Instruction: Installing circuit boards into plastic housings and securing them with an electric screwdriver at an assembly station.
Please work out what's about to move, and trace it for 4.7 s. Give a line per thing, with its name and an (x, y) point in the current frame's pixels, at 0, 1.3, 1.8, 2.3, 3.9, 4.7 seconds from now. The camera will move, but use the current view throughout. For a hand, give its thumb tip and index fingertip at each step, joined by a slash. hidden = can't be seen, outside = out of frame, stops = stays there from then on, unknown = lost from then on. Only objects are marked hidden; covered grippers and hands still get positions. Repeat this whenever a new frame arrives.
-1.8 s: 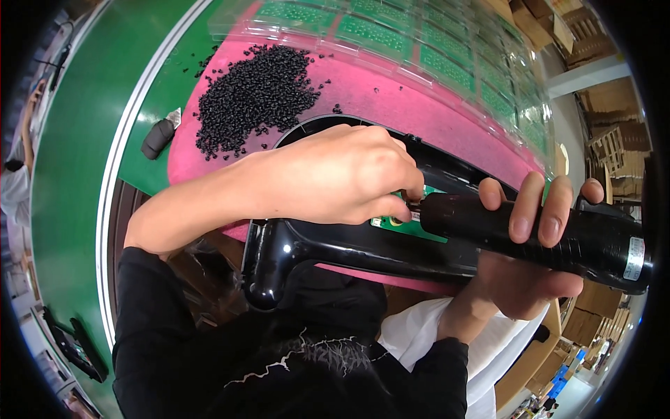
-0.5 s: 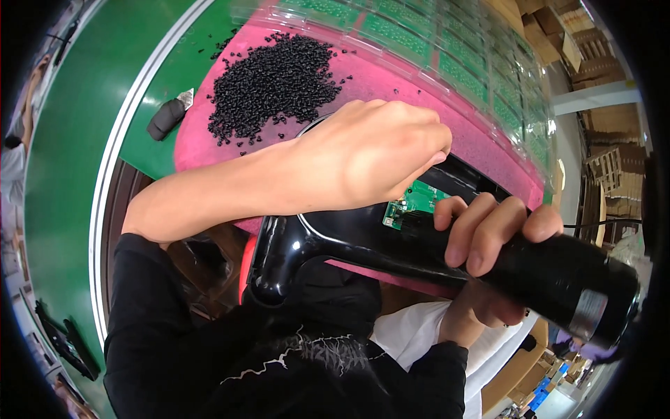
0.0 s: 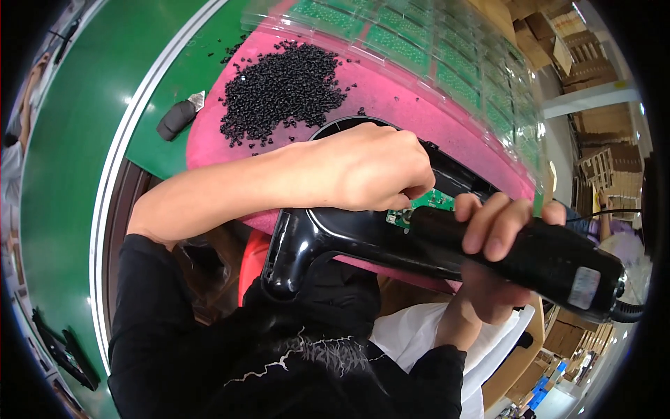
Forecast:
black electric screwdriver: (513, 251) (535, 265) (542, 276) (536, 261) (514, 170) (514, 170)
black plastic housing: (403, 220) (403, 220) (408, 218) (408, 218) hidden (43, 165)
black plastic housing: hidden hidden hidden hidden (492, 358) (511, 353)
left hand: (402, 201)/(404, 187) (427, 122)/(440, 97) (412, 130)/(417, 120) (414, 135)/(416, 125) unknown
right hand: (525, 332)/(559, 199) (565, 273)/(560, 227) (575, 295)/(575, 243) (559, 273)/(557, 221) (488, 346)/(489, 357) (517, 359)/(518, 368)

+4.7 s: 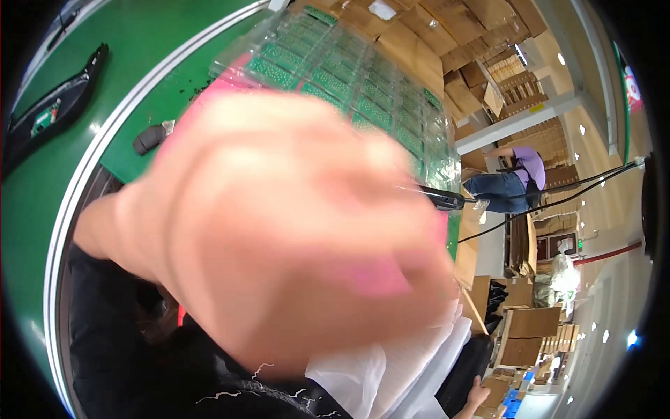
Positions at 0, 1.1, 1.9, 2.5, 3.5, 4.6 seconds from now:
black plastic housing: (466, 375) (400, 251) (339, 247) (338, 247) (331, 235) (331, 235)
green circuit board: hidden (436, 100) (436, 100) (437, 92) (350, 259) (345, 218)
left hand: (364, 224)/(395, 193) (319, 296)/(328, 219) (312, 184)/(314, 176) (312, 188)/(312, 178) (300, 257)/(327, 260) (299, 230)/(323, 195)
right hand: (474, 379)/(478, 387) (449, 322)/(479, 272) (439, 125)/(441, 115) (438, 120)/(443, 102) (371, 269)/(382, 253) (364, 257)/(376, 223)

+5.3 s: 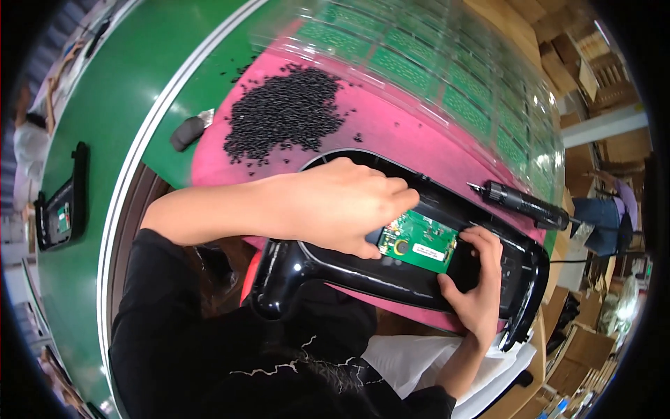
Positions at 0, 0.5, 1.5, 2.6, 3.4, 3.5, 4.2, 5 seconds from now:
black electric screwdriver: (523, 204) (523, 204) (536, 299) (539, 315) (552, 248) (552, 250) (526, 329) (531, 311)
left hand: (366, 245)/(396, 202) (341, 128)/(358, 98) (428, 214)/(443, 207) (410, 211)/(422, 202) (384, 237)/(386, 228) (384, 236)/(386, 228) (409, 247)/(418, 237) (416, 213)/(426, 213)
right hand: (445, 279)/(465, 237) (575, 223)/(570, 220) unknown

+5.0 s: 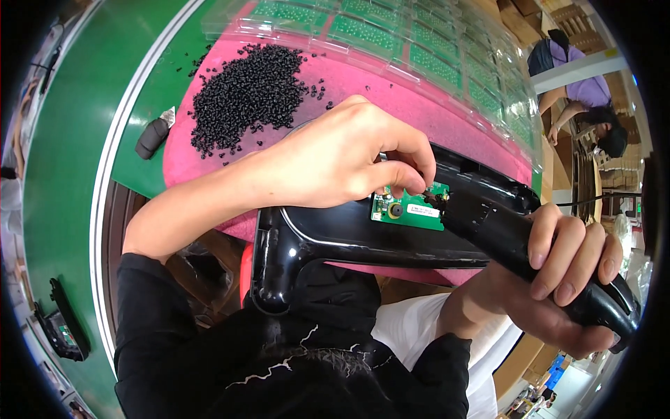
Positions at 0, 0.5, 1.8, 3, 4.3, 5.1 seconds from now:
black electric screwdriver: (534, 255) (534, 259) (526, 200) (520, 237) (518, 245) (511, 229)
left hand: (410, 176)/(420, 175) (409, 190)/(413, 181) (390, 170)/(377, 157) (405, 184)/(396, 175) (393, 223)/(385, 193) (401, 169)/(408, 162)
right hand: (594, 357)/(603, 269) (593, 366)/(608, 287) (577, 273)/(519, 158) (597, 285)/(566, 212) (588, 314)/(576, 251) (576, 288)/(533, 206)

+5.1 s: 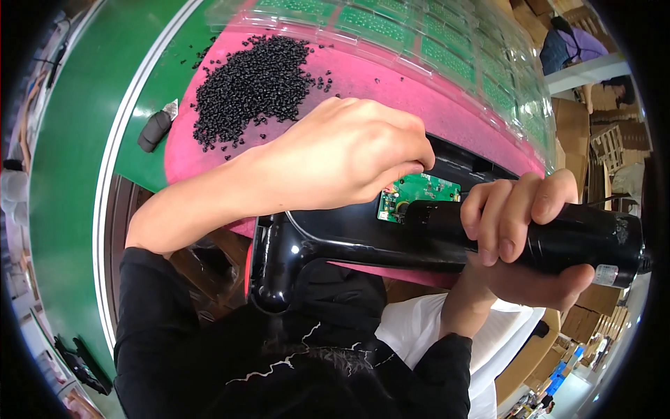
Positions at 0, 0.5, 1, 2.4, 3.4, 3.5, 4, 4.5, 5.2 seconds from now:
black electric screwdriver: (523, 233) (515, 254) (550, 261) (539, 173) (517, 149) stops
black plastic housing: (403, 209) (403, 209) (403, 209) (434, 214) (57, 75) (43, 114) (29, 184) stops
green circuit board: (419, 200) (419, 200) (419, 200) (425, 204) (50, 94) (44, 130) (29, 188) stops
black plastic housing: hidden hidden hidden (539, 374) (503, 332) (504, 333) hidden hidden (590, 318)
left hand: (409, 165)/(416, 158) (399, 185)/(403, 171) (415, 203)/(422, 191) (370, 145)/(385, 120) (50, 150)/(51, 140) (44, 154)/(48, 151) (75, 109)/(84, 78) outside outside
right hand: (592, 299)/(549, 207) (534, 379)/(510, 232) unknown

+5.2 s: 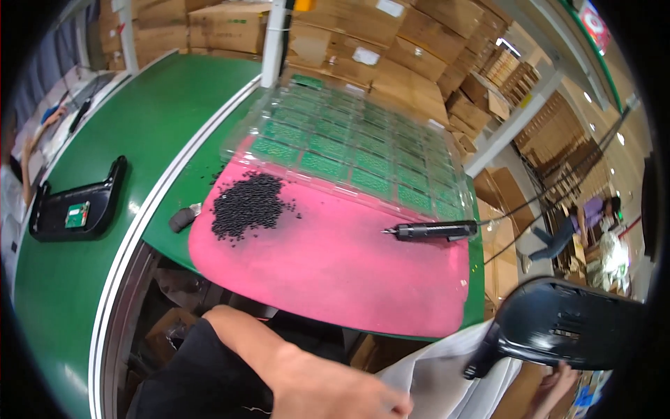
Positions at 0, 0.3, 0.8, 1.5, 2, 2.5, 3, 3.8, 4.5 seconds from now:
black plastic housing: (565, 325) (425, 305) (353, 270) (354, 270) (345, 272) (347, 280) (337, 265) stops
green circuit board: (308, 82) (308, 82) (308, 82) (303, 76) (298, 84) (295, 76) (351, 160) (335, 274) (332, 254)
left hand: outside (376, 278)/(394, 228) (323, 237)/(331, 227) (321, 239)/(325, 229) (328, 235)/(328, 225) (326, 237)/(332, 230) (331, 210)/(328, 157) (301, 284)/(326, 252) (299, 269)/(315, 238)
right hand: (565, 367)/(569, 362) (446, 331)/(448, 328) (347, 167)/(346, 156) (303, 94)/(314, 72) (311, 116)/(315, 93) (301, 88)/(304, 60) (357, 176)/(385, 124) (364, 297)/(371, 282) (355, 285)/(367, 258)

